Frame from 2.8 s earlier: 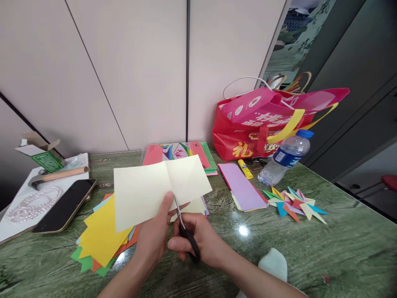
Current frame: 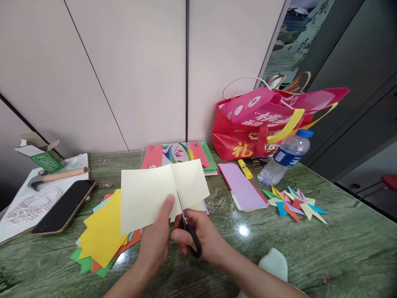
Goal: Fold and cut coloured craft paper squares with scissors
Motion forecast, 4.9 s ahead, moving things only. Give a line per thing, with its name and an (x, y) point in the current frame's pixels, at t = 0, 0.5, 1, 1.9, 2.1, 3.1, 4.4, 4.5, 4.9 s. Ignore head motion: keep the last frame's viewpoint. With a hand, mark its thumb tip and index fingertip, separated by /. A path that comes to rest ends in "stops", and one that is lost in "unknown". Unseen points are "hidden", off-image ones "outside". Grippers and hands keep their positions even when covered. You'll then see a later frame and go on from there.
pale yellow creased paper sheet: (156, 191) (153, 189) (148, 185) (153, 188) (153, 188) (147, 187) stops
right hand: (172, 236)/(178, 232) (173, 233)/(177, 230) (178, 237)/(173, 221) (177, 236)/(173, 222) (179, 235)/(177, 224) (170, 255)/(167, 220) (177, 253)/(164, 208) stops

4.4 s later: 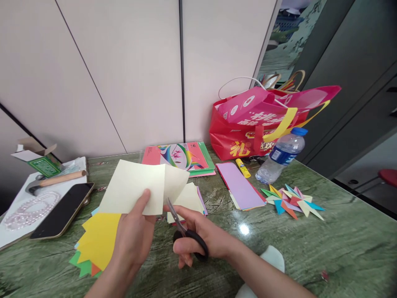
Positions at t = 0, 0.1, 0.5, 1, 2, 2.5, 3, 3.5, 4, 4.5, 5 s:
black-handled scissors: (184, 233) (184, 232) (179, 232) (185, 225) (190, 223) stops
pale yellow creased paper sheet: (140, 188) (139, 188) (140, 190) (146, 194) (156, 201) (156, 201) (155, 201) stops
right hand: (173, 254)/(160, 210) (173, 253)/(159, 211) (173, 251)/(159, 212) (179, 240)/(173, 222) (180, 237)/(173, 222) (179, 237)/(174, 224) (177, 235)/(173, 225) (178, 233)/(171, 225) (179, 232)/(172, 226) (181, 229)/(175, 227) (180, 228)/(176, 228)

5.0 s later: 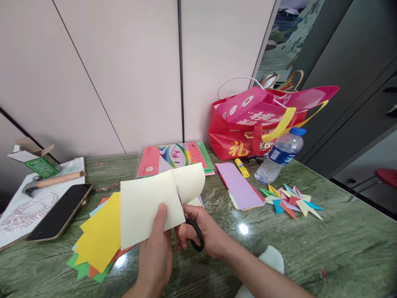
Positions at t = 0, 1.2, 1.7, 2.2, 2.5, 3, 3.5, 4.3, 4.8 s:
black-handled scissors: (190, 223) (189, 221) (190, 218) (191, 218) (191, 218) (191, 217) stops
right hand: (179, 229)/(175, 229) (176, 226)/(178, 227) (182, 223)/(174, 219) (180, 223)/(177, 220) (181, 222)/(177, 219) (181, 220)/(179, 220) (181, 219)/(180, 221) (181, 218)/(181, 222) (181, 216)/(180, 218)

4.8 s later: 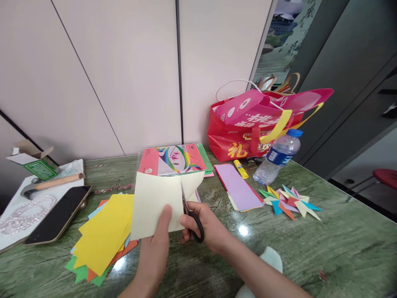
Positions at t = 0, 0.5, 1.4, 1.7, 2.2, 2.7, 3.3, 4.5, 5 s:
left hand: (164, 205)/(154, 196) (165, 206)/(156, 197) (166, 205)/(159, 198) (165, 206)/(158, 198) (166, 205)/(160, 198) (167, 206)/(161, 198) (167, 207)/(161, 200) (169, 207)/(164, 200) unknown
right hand: (179, 218)/(179, 220) (182, 218)/(178, 218) (181, 216)/(182, 217) (182, 217)/(182, 218) (182, 216)/(184, 217) (183, 214)/(183, 217) (183, 213)/(185, 217) stops

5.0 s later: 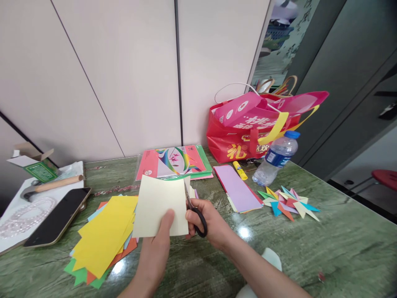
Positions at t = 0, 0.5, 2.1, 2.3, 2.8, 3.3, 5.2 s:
black-handled scissors: (194, 211) (195, 211) (186, 215) (187, 215) (191, 205) (199, 206) (187, 219)
pale yellow creased paper sheet: (161, 206) (162, 206) hidden (83, 250) stops
pale yellow creased paper sheet: hidden hidden (177, 208) (177, 208) (178, 209) (179, 213) (141, 187)
right hand: (181, 215)/(186, 218) (182, 212)/(188, 218) (186, 226)/(182, 212) (186, 224)/(183, 212) (192, 209)/(188, 208) (196, 203)/(193, 201) (172, 228)/(176, 216)

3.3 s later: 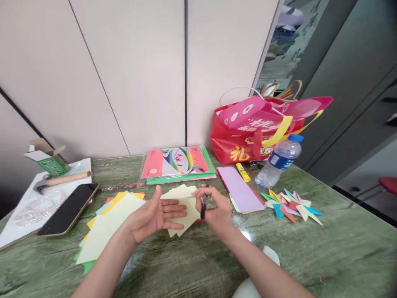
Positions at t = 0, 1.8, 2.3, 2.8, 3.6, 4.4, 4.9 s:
black-handled scissors: (203, 203) (192, 214) (181, 235) (185, 231) stops
pale yellow creased paper sheet: (184, 209) (148, 183) (156, 188) (161, 191) (159, 193) stops
left hand: (161, 185)/(182, 202) (159, 185)/(160, 179) (166, 188)/(166, 180) (171, 194)/(177, 196) stops
right hand: (201, 200)/(198, 198) (179, 221)/(181, 211) (172, 272)/(168, 237) (173, 258)/(173, 234) (171, 245)/(172, 230) (174, 246)/(173, 229) (174, 248)/(175, 230)

